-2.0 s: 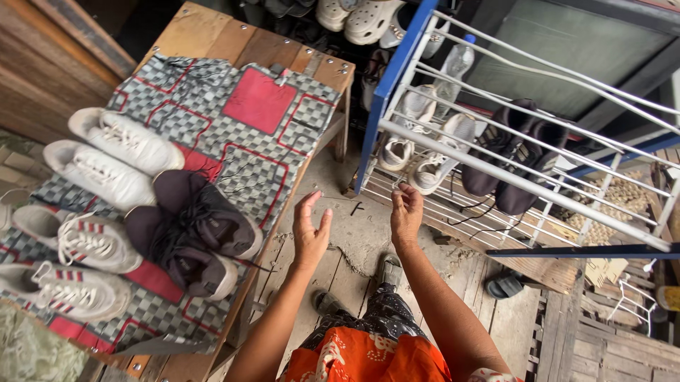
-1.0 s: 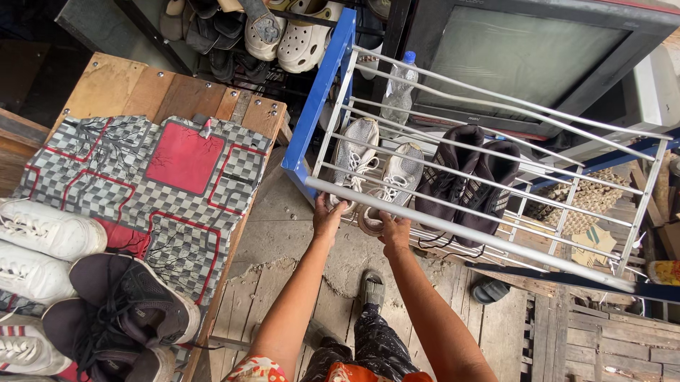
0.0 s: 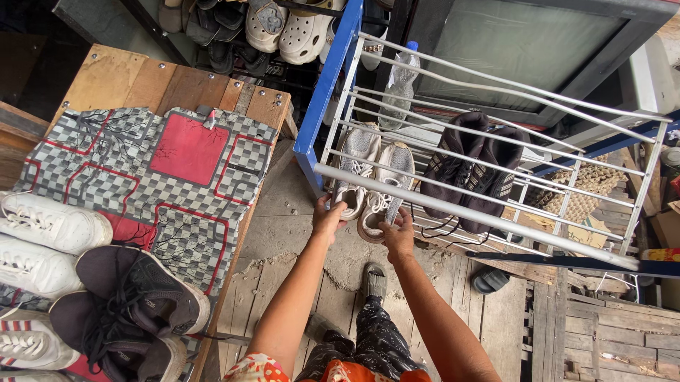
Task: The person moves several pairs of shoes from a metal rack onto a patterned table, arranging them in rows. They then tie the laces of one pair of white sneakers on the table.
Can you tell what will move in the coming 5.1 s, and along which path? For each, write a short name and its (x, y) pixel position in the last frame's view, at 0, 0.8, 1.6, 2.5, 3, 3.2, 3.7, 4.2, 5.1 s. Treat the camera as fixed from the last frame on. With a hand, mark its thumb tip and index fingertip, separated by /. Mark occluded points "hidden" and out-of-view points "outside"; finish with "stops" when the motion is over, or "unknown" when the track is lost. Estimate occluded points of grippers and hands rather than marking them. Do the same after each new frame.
grey knit sneaker: (356, 170) (322, 237) (215, 252) (137, 173) (131, 161) (100, 158) (89, 156) stops
grey knit sneaker: (387, 191) (363, 244) (263, 246) (172, 151) (160, 137) (133, 132) (119, 128) stops
left hand: (345, 205)/(332, 195) (304, 284)/(292, 264) (192, 324)/(182, 302) (117, 215)/(118, 213) (112, 187)/(113, 194) (84, 183)/(86, 185) (89, 187)/(74, 186) (98, 234)/(89, 225) (173, 270)/(170, 255)
right hand: (380, 224)/(398, 208) (352, 291)/(374, 266) (251, 311)/(269, 276) (171, 183)/(179, 165) (153, 160)/(149, 145) (127, 148)/(127, 136) (135, 143)/(139, 139) (144, 192)/(146, 187) (255, 243)/(257, 236)

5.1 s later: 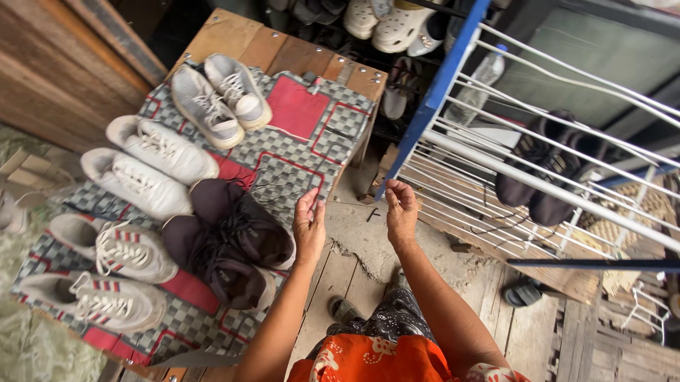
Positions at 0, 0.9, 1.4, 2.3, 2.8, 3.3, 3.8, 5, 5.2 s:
dark purple sneaker with white stripes: (533, 159) (533, 159) (545, 116) (538, 127) (512, 158) (449, 193) (382, 201) (311, 127) (295, 85)
dark purple sneaker with white stripes: (567, 178) (567, 178) (576, 137) (576, 147) (558, 175) (497, 205) (427, 206) (357, 122) (341, 75)
left hand: (321, 202)/(316, 190) (490, 171)/(477, 156) (533, 151)/(514, 135) (520, 154)/(507, 147) (493, 186)/(484, 178) (434, 220)/(425, 210) (370, 236)/(361, 227) (307, 171)/(300, 166) (294, 133)/(287, 131)
right hand: (388, 188)/(389, 183) (559, 183)/(567, 180) (576, 168)/(593, 168) (581, 174)/(587, 171) (565, 203)/(570, 198) (507, 230)/(512, 222) (442, 234)/(447, 225) (378, 155)/(381, 146) (363, 110)/(367, 101)

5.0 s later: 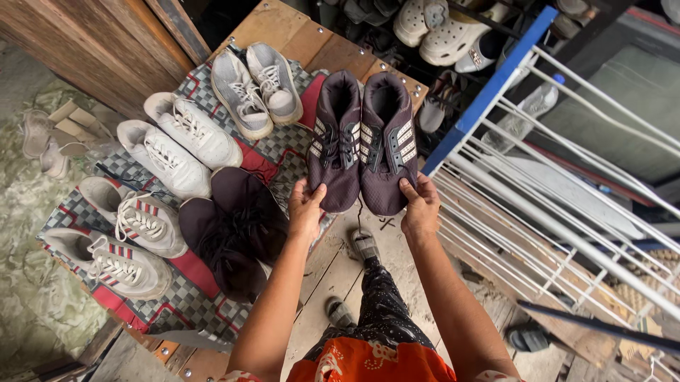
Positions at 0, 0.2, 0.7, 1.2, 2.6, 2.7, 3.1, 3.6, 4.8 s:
dark purple sneaker with white stripes: (336, 140) (327, 90) (319, 54) (321, 61) (293, 80) stops
dark purple sneaker with white stripes: (388, 143) (380, 92) (362, 59) (361, 69) (354, 60) stops
dark sneaker with black laces and white sole: (220, 249) (220, 249) (220, 249) (220, 249) (231, 253) (234, 250) (233, 244) (239, 229) (234, 224)
dark sneaker with black laces and white sole: (252, 212) (252, 212) (252, 212) (252, 212) (267, 217) (268, 215) (267, 210) (274, 195) (274, 189)
left hand: (324, 184)/(318, 176) (318, 140)/(311, 136) (315, 94)/(310, 98) (322, 102)/(308, 102) (206, 257)/(174, 255) (218, 261)/(182, 264) (223, 254)/(198, 254) (224, 245)/(213, 244) (230, 243)/(212, 232)
right hand: (403, 182)/(410, 172) (397, 129)/(404, 119) (380, 81)/(386, 78) (375, 88)/(387, 80) (251, 225)/(261, 197) (255, 228)/(264, 197) (261, 228)/(263, 196) (264, 208)/(263, 188) (278, 212)/(279, 185)

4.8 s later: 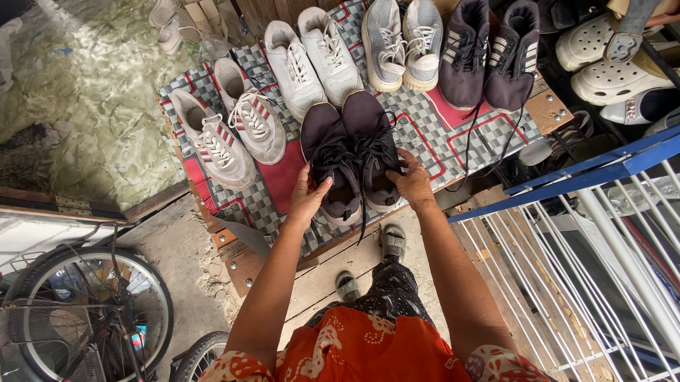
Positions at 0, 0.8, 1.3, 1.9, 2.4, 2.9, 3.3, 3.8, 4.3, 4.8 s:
dark sneaker with black laces and white sole: (330, 162) (326, 164) (336, 172) (350, 170) (345, 172) (339, 168) (376, 136) (441, 89) stops
dark sneaker with black laces and white sole: (373, 149) (369, 149) (377, 159) (387, 157) (384, 157) (381, 156) (424, 130) (487, 89) (486, 89) (492, 73)
left hand: (330, 179)/(314, 160) (304, 163)/(311, 166) (291, 153)/(293, 150) (313, 157)/(304, 141) (337, 183)/(316, 170) (347, 186)/(318, 164) (378, 167)/(353, 134) (445, 116)/(423, 83) (448, 113)/(430, 81) (386, 132)/(374, 111)
right hand: (386, 173)/(397, 149) (361, 178)/(360, 154) (363, 156)/(363, 156) (366, 134)/(370, 136) (376, 150)/(388, 130) (396, 180)/(408, 155) (449, 165)/(461, 142) (509, 120)/(525, 101) (500, 117)/(518, 101) (476, 118)/(493, 102)

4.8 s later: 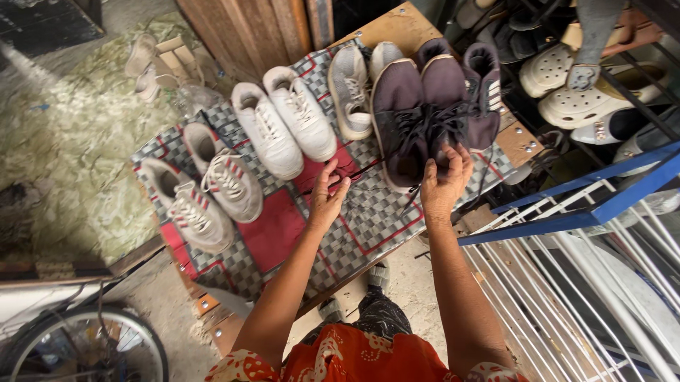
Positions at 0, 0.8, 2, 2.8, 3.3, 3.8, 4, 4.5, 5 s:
white sneaker with red stripes: (187, 206) (181, 211) (243, 239) (248, 245) (242, 252) stops
white sneaker with red stripes: (224, 173) (224, 173) (265, 216) (278, 223) stops
left hand: (349, 180)/(336, 161) (206, 236)/(173, 236) (240, 273)/(207, 257) (247, 255)/(235, 240) (269, 239)/(259, 232) (267, 231)/(260, 230) (268, 229)/(256, 224) (247, 207)/(248, 210) (259, 225)/(253, 216)
right hand: (431, 162)/(444, 147) (253, 205)/(260, 183) (286, 225)/(288, 206) (289, 219)/(288, 204) (291, 203)/(291, 201) (293, 169)/(290, 163) (315, 128)/(317, 123) (276, 203)/(272, 194) (275, 222)/(272, 214)

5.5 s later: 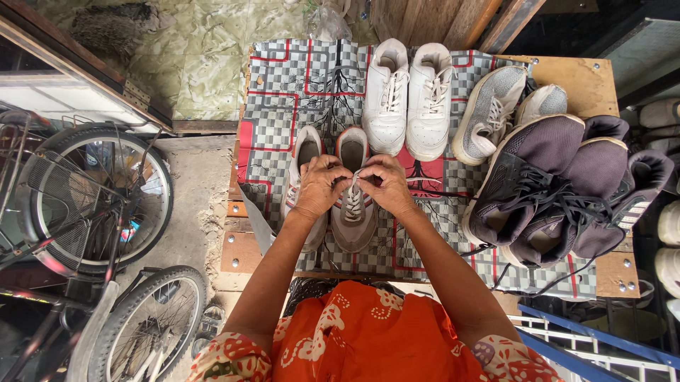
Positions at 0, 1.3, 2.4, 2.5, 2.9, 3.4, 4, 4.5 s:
left hand: (350, 185)/(350, 178) (302, 129)/(307, 136) (334, 200)/(328, 184) (332, 195)/(326, 185) (326, 180)/(330, 181) (328, 182)/(331, 180) stops
right hand: (359, 183)/(362, 176) (435, 131)/(444, 121) (372, 188)/(364, 180) (373, 187)/(366, 181) (342, 197)/(343, 188) (354, 189)/(353, 184) (349, 192)/(343, 180) (386, 171)/(390, 168)

